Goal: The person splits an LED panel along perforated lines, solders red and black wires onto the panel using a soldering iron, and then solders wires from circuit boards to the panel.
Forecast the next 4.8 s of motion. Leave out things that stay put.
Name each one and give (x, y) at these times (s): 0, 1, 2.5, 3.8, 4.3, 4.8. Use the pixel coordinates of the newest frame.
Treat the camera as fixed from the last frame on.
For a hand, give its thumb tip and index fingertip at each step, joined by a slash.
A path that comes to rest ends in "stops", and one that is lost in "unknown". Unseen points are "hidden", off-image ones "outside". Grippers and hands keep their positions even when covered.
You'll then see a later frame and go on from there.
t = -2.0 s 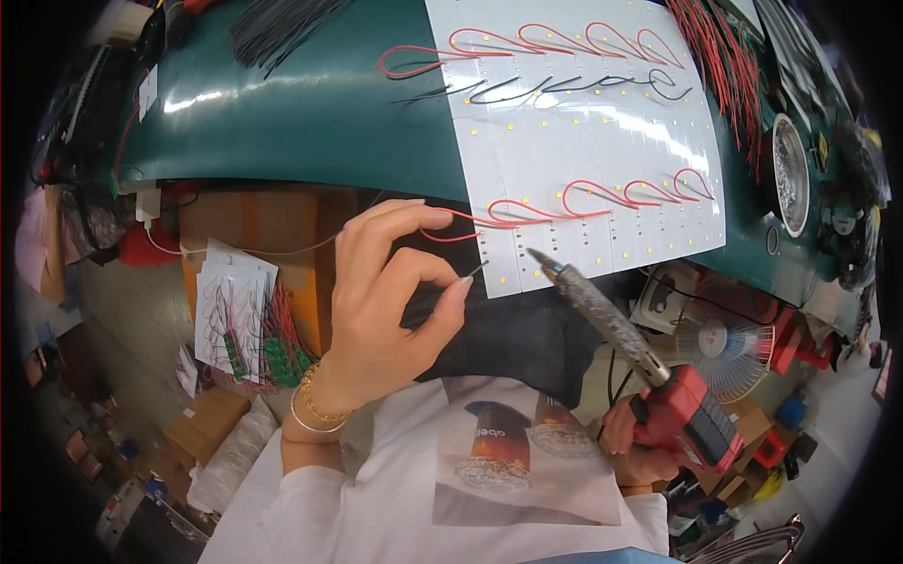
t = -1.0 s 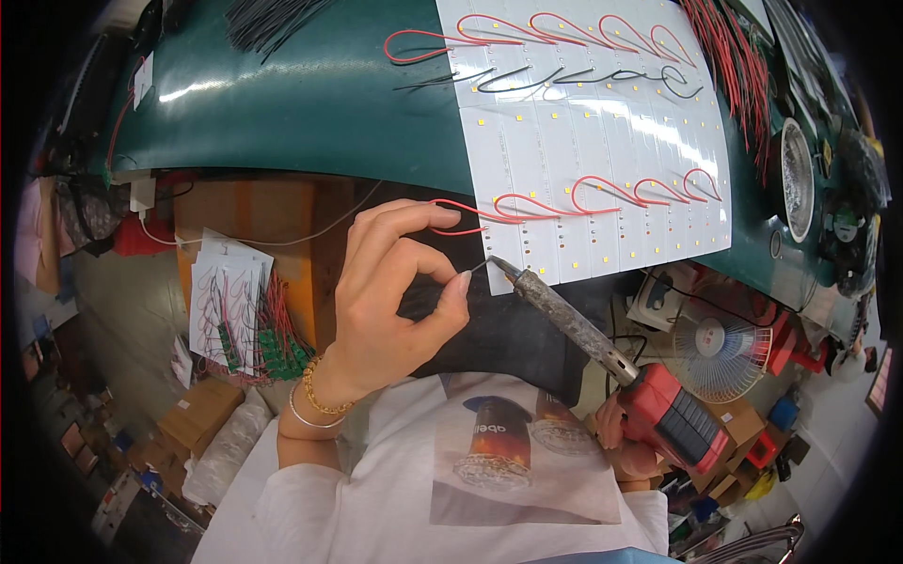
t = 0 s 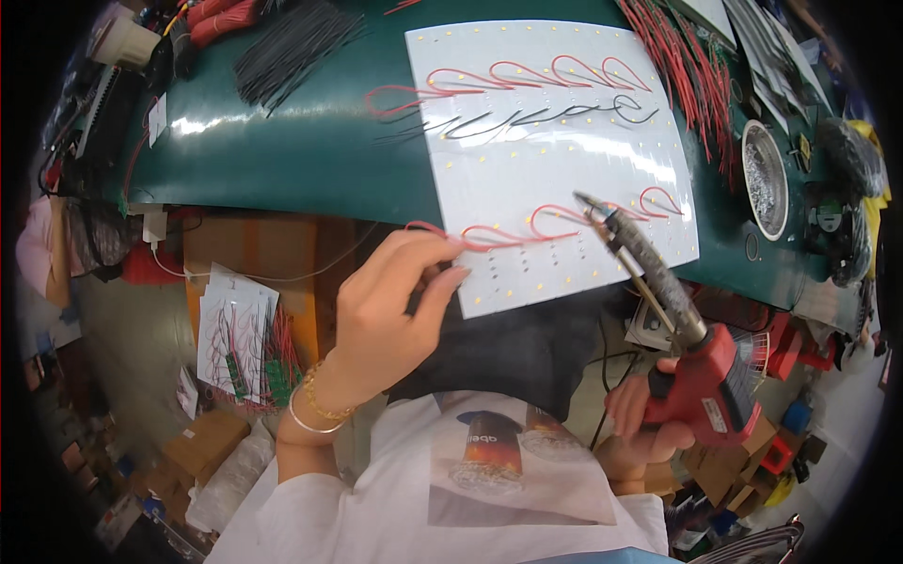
red soldering gun: (698, 350) (734, 314) (675, 343) (661, 374) (659, 383) (685, 364)
white LED panel: (553, 159) (570, 139) stops
small bunch of black wires: hidden hidden hidden (498, 257) (503, 255) (432, 294)
left hand: (454, 268)/(454, 247) (444, 276)/(438, 261) (344, 108)/(329, 91) (487, 271)/(473, 273) (490, 269)/(479, 271) (434, 291)/(426, 277)
right hand: (688, 455)/(656, 351) (721, 416)/(676, 328) (684, 433)/(648, 347) (670, 464)/(629, 370) (641, 472)/(617, 438) (684, 461)/(657, 359)

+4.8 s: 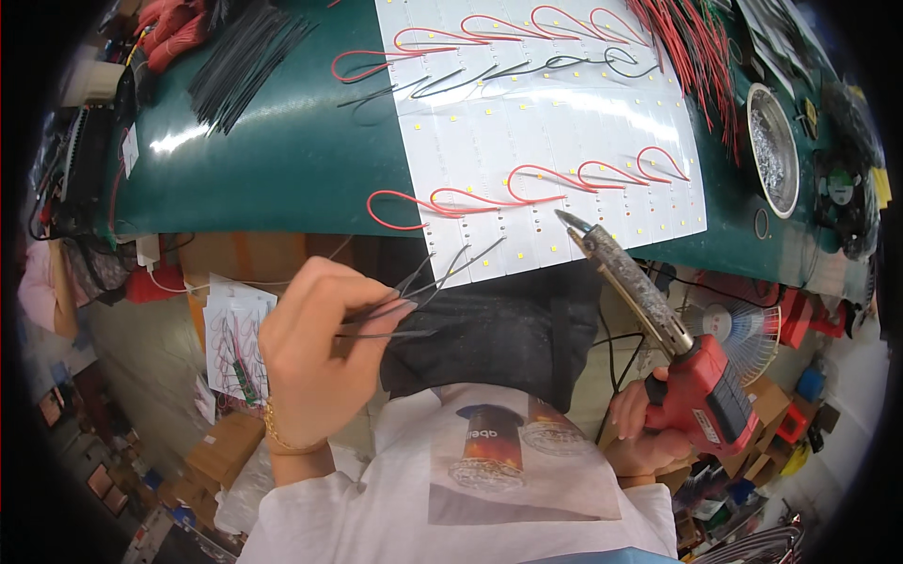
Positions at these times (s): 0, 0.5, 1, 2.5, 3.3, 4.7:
red soldering gun: (687, 358) (690, 358) (658, 367) (690, 358) (694, 357) (698, 353)
small bunch of black wires: (395, 313) (487, 267) (487, 248) (520, 252) (541, 276) (576, 257)
left hand: (400, 307)/(385, 298) (493, 275)/(476, 276) (498, 257)/(483, 261) (521, 261)/(509, 266) (534, 267)/(532, 259) (579, 246)/(574, 245)
right hand: (686, 465)/(657, 351) (695, 457)/(667, 352) (642, 457)/(633, 404) (691, 456)/(667, 358) (697, 455)/(672, 364) (711, 440)/(672, 363)

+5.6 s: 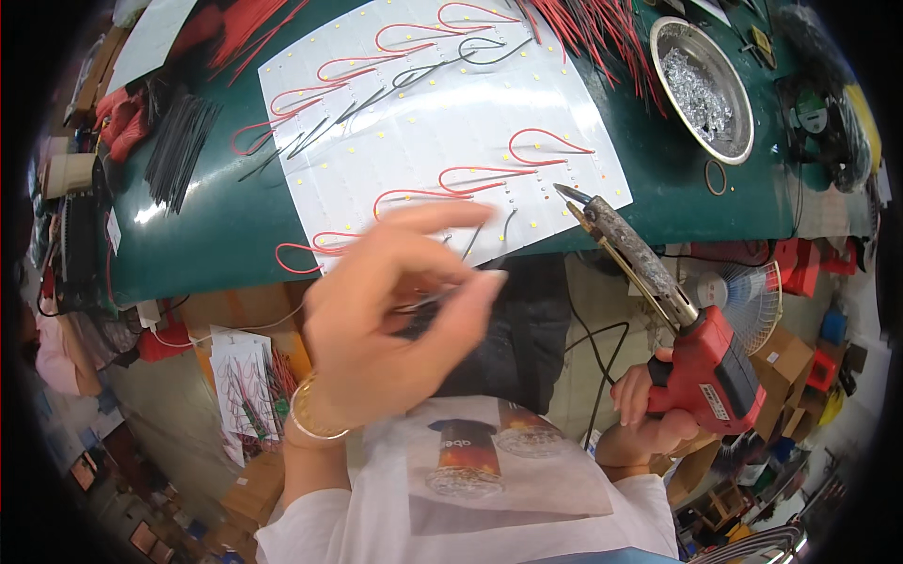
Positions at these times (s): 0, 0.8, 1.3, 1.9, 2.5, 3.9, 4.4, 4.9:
red soldering gun: (691, 333) (669, 336) (689, 332) (700, 334) (704, 329) (713, 328) (729, 308) (717, 287)
small bunch of black wires: (459, 279) (516, 231) (480, 233) (550, 208) (547, 213) hidden (477, 255) (477, 255)
left hand: (481, 278)/(465, 269) (509, 236)/(502, 238) (500, 243)/(480, 234) (549, 215)/(543, 213) (540, 214)/(537, 211) unknown
right hand: (692, 438)/(655, 333) (671, 427)/(647, 355) (692, 433)/(663, 331) (711, 422)/(676, 329) (710, 428)/(677, 331) (714, 419)/(684, 331) (725, 408)/(696, 317) (716, 391)/(688, 305)

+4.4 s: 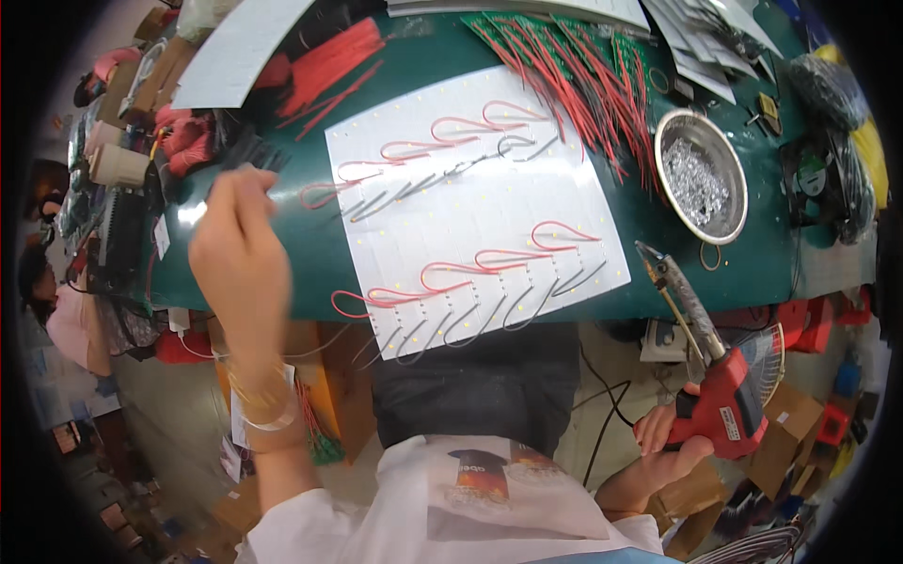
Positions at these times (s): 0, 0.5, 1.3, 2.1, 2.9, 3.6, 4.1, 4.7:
red soldering gun: (720, 368) (707, 350) (740, 338) (722, 320) (713, 306) (523, 158) (541, 266) (538, 269)
green circuit board with wires: (505, 35) (505, 35) (392, 221) (385, 263) (383, 263) (364, 269) stops
left hand: (266, 189)/(279, 192) (452, 25)/(441, 14) (339, 215)/(350, 177) (333, 263)/(341, 245) (346, 266)/(345, 251) (316, 215)/(313, 213) (326, 232)/(321, 226) (325, 231)/(320, 228)
right hand: (711, 459)/(689, 378) (702, 443)/(681, 367) (734, 425)/(706, 352) (714, 417)/(683, 336) (694, 421)/(670, 325) (541, 276)/(506, 227) (544, 408)/(537, 307) (508, 399)/(534, 313)

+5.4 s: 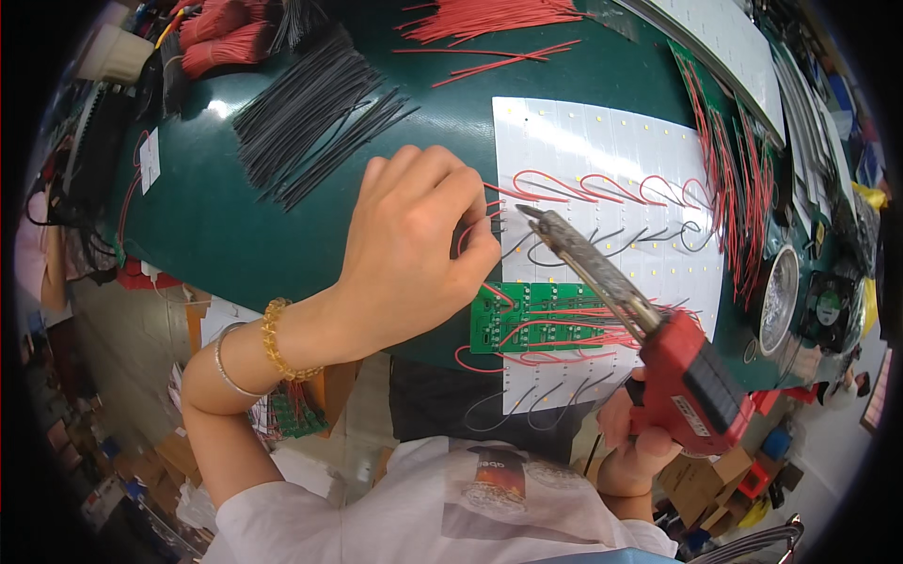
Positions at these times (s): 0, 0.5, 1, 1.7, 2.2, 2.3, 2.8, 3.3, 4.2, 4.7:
red soldering gun: (665, 338) (725, 364) (743, 379) (731, 364) (721, 352) (711, 344) (675, 339) (696, 337) (692, 356) (744, 382)
green circuit board with wires: (532, 316) (532, 316) (532, 316) (558, 334) (515, 331) stops
left hand: (466, 224)/(463, 225) (488, 242)/(489, 236) (518, 310)/(543, 299) (599, 271)/(597, 259) (531, 213)/(528, 204) (533, 214)/(527, 206) (529, 215)/(526, 212) (526, 214)/(525, 211) (523, 226)/(524, 225) (530, 324)/(551, 307)
right hand: (641, 447)/(636, 359) (701, 473)/(677, 373) (715, 473)/(696, 382) unknown

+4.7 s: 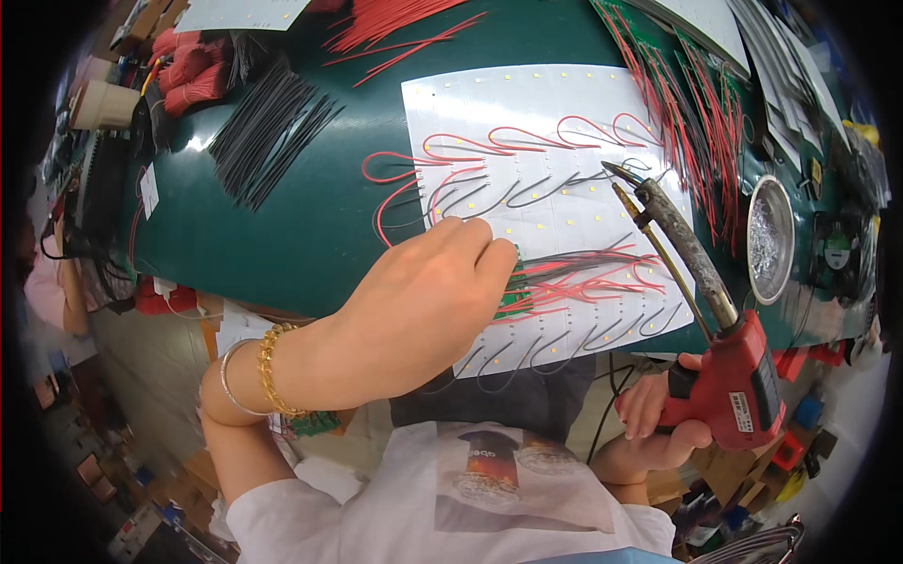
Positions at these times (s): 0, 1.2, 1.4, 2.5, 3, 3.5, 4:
red soldering gun: (734, 334) (698, 294) (681, 279) (672, 294) (694, 309) (738, 342) (744, 348)
left hand: (474, 288)/(490, 267) (515, 172)/(502, 170) (513, 172)/(501, 171) (517, 182)/(504, 184) (512, 181)/(501, 183) (495, 272)/(517, 259) (488, 269)/(506, 253)
right hand: (708, 449)/(684, 346) (702, 422)/(671, 325) (691, 397)/(660, 321) (651, 397)/(662, 344) (679, 418)/(670, 332) (713, 444)/(698, 349) (716, 448)/(702, 352)

